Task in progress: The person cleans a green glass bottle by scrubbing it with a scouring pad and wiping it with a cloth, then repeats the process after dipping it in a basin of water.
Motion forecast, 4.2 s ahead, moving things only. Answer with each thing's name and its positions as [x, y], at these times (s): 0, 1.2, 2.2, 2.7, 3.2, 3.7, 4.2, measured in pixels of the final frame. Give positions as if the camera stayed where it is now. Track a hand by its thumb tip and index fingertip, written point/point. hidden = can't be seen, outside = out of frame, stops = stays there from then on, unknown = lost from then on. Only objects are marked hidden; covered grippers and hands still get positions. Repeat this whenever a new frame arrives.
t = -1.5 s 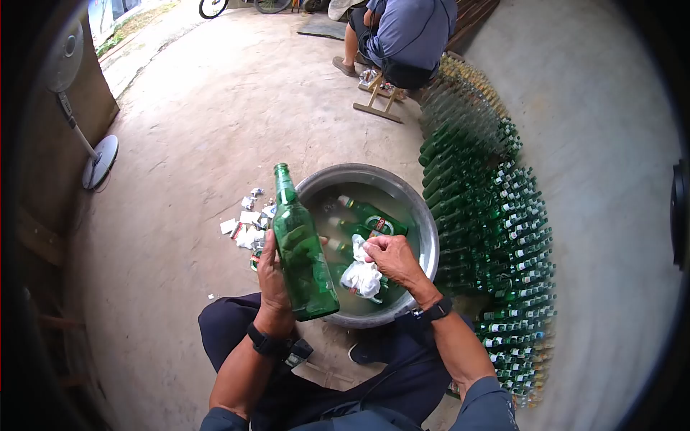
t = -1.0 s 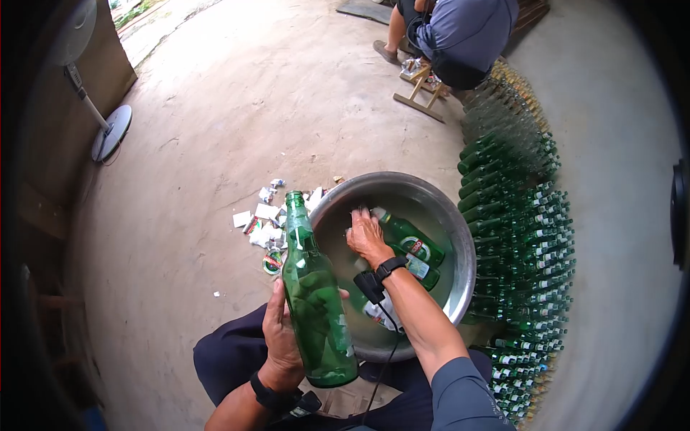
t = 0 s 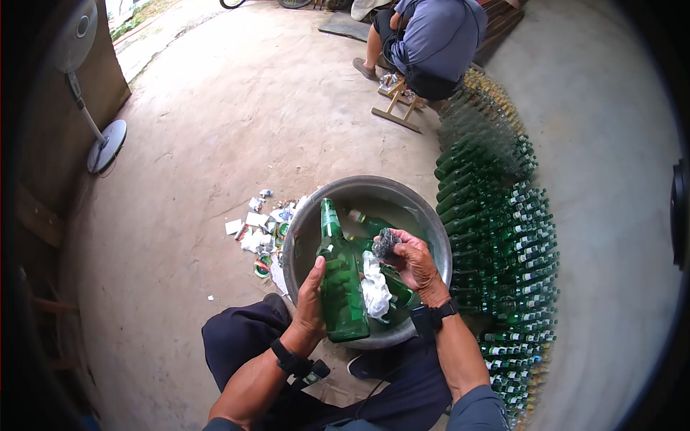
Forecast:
green glass bottle: [341, 280] [360, 280] [362, 282] [359, 280] [356, 281] [357, 280] [347, 273]
steel wool scouring pad: [386, 245] [392, 254] [393, 270] [399, 257] [383, 258] [380, 248] [375, 279]
left hand: [316, 254]/[348, 259] [343, 255]/[369, 259] [348, 255]/[369, 259] [344, 250]/[377, 253] [341, 252]/[364, 250] [340, 250]/[365, 250] [328, 246]/[354, 249]
right hand: [393, 243]/[383, 228] [380, 257]/[387, 240] [393, 255]/[385, 253] [414, 242]/[388, 243] [392, 257]/[381, 243] [373, 252]/[379, 234] [363, 284]/[369, 263]

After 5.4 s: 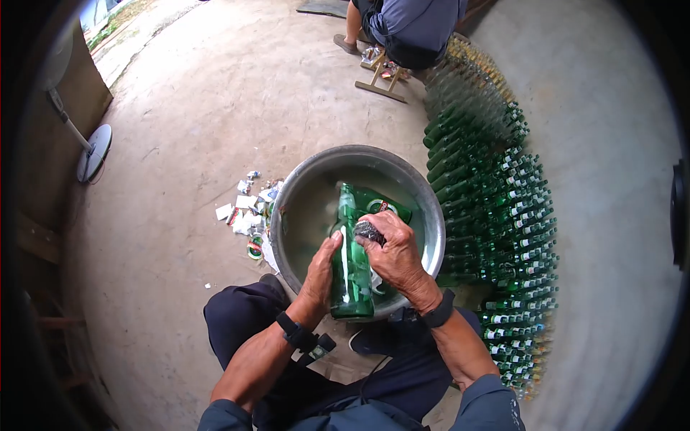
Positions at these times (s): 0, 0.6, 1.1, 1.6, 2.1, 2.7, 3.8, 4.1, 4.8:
green glass bottle: [350, 262] [348, 256] [346, 252] [348, 256] [349, 253] [350, 258] [358, 265] [352, 280] [355, 283]
steel wool scouring pad: [369, 233] [371, 256] [367, 293] [362, 284] [367, 296] [374, 252] [378, 308] [374, 299] [375, 258]
left hand: [336, 230]/[351, 234] [332, 226]/[348, 228] [333, 224]/[348, 226] [334, 230]/[348, 232] [335, 228]/[352, 230] [333, 225]/[353, 227] [347, 241]/[370, 239] [336, 252]/[361, 252] [341, 256]/[361, 262]
right hand: [361, 238]/[366, 223] [366, 261]/[369, 241] [363, 296]/[360, 275] [362, 284]/[357, 266] [364, 299]/[361, 279] [365, 256]/[367, 235] [369, 313]/[374, 291] [364, 304]/[371, 279] [369, 260]/[370, 242]

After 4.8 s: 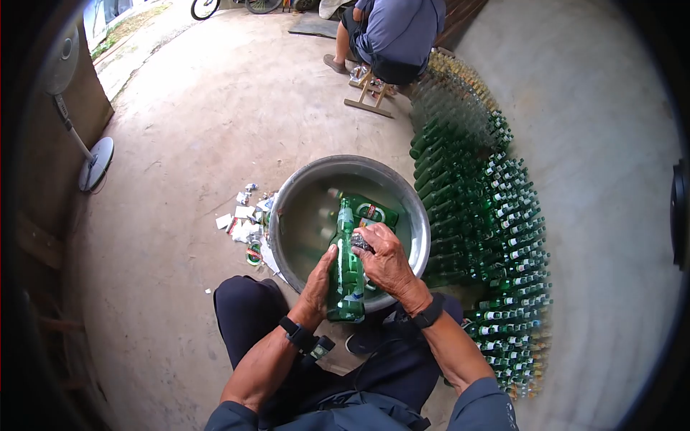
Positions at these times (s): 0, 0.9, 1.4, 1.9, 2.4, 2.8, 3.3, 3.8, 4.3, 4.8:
green glass bottle: [346, 268] [333, 260] [340, 259] [333, 255] [334, 257] [338, 259] [338, 260] [335, 255] [323, 248] [321, 249]
steel wool scouring pad: [362, 244] [355, 263] [358, 274] [353, 279] [350, 253] [350, 248] [354, 252] [352, 260] [367, 254] [354, 246]
left hand: [333, 243]/[351, 249] [316, 233]/[339, 234] [325, 234]/[347, 235] [318, 231]/[340, 230] [317, 231]/[337, 231] [321, 234]/[339, 236] [322, 234]/[339, 237] [319, 232]/[339, 234] [304, 225]/[323, 227] [297, 227]/[323, 228]
right hand: [357, 246]/[358, 229] [350, 268]/[351, 250] [352, 279]/[352, 259] [346, 278]/[346, 259] [343, 257]/[343, 240] [343, 252]/[344, 236] [345, 259]/[345, 245] [347, 264]/[347, 248] [364, 247]/[361, 244] [326, 254]/[320, 248]

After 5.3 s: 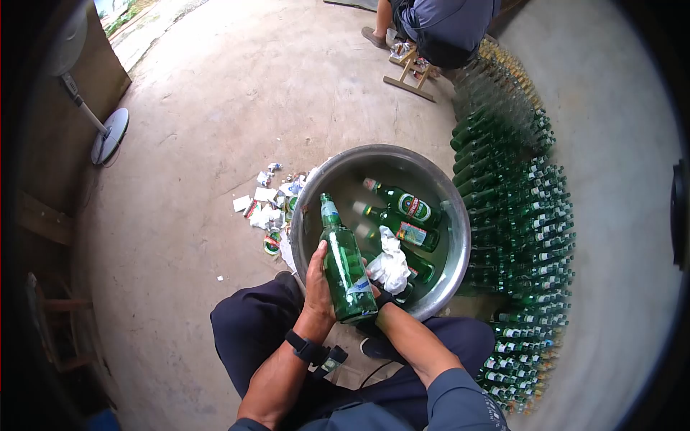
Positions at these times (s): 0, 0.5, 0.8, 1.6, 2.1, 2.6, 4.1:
green glass bottle: [345, 267] [349, 276] [345, 274] [352, 268] [364, 274] [371, 281] [370, 275]
steel wool scouring pad: [374, 248] [361, 237] [367, 256] [375, 279] [382, 279] [384, 273] [395, 288]
left hand: [317, 238]/[350, 243] [329, 245]/[351, 248] [327, 245]/[346, 244] [334, 241]/[351, 243] [350, 246]/[366, 250] [361, 250]/[376, 253] [359, 247]/[377, 248]
right hand: [342, 251]/[327, 251] [362, 230]/[356, 224] [359, 257]/[360, 245] [367, 278]/[370, 262] [374, 280]/[379, 265] [380, 273]/[384, 260] [384, 291]/[390, 274]

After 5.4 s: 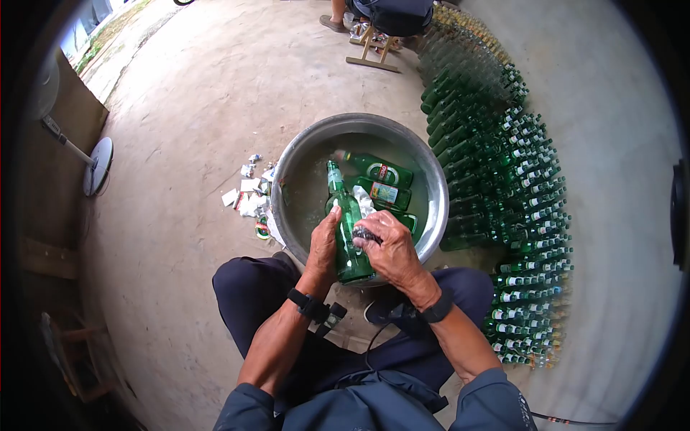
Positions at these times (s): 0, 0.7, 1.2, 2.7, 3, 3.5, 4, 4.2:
left hand: [334, 203]/[351, 205] [333, 204]/[351, 207] [326, 197]/[348, 195] [315, 199]/[337, 196] [321, 199]/[342, 196] stops
right hand: [359, 239]/[359, 225] [359, 240]/[359, 225] [357, 227]/[359, 210] [351, 235]/[354, 219] [355, 234]/[358, 220] [358, 231]/[360, 217] stops

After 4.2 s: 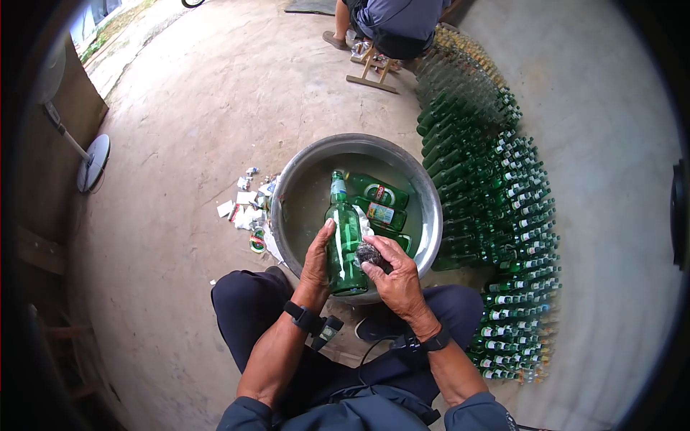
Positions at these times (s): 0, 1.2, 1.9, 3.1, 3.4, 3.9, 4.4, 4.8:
green glass bottle: [344, 240] [345, 244] [343, 244] [358, 249] [350, 243] [350, 245] [345, 236] [355, 246]
steel wool scouring pad: [372, 255] [367, 253] [368, 269] [382, 228] [371, 242] [365, 232] [369, 276] [374, 273]
left hand: [330, 217]/[346, 216] [338, 225]/[349, 229] [337, 224]/[343, 234] [345, 227]/[359, 234] [336, 221]/[352, 226] [338, 223]/[351, 231] [331, 218]/[355, 219] [333, 222]/[366, 227]
right hand: [365, 263]/[368, 236] [360, 257]/[366, 241] [359, 269]/[368, 256] [370, 230]/[382, 220] [360, 245]/[372, 233] [359, 235]/[369, 219] [361, 283]/[374, 260] [367, 282]/[377, 253]

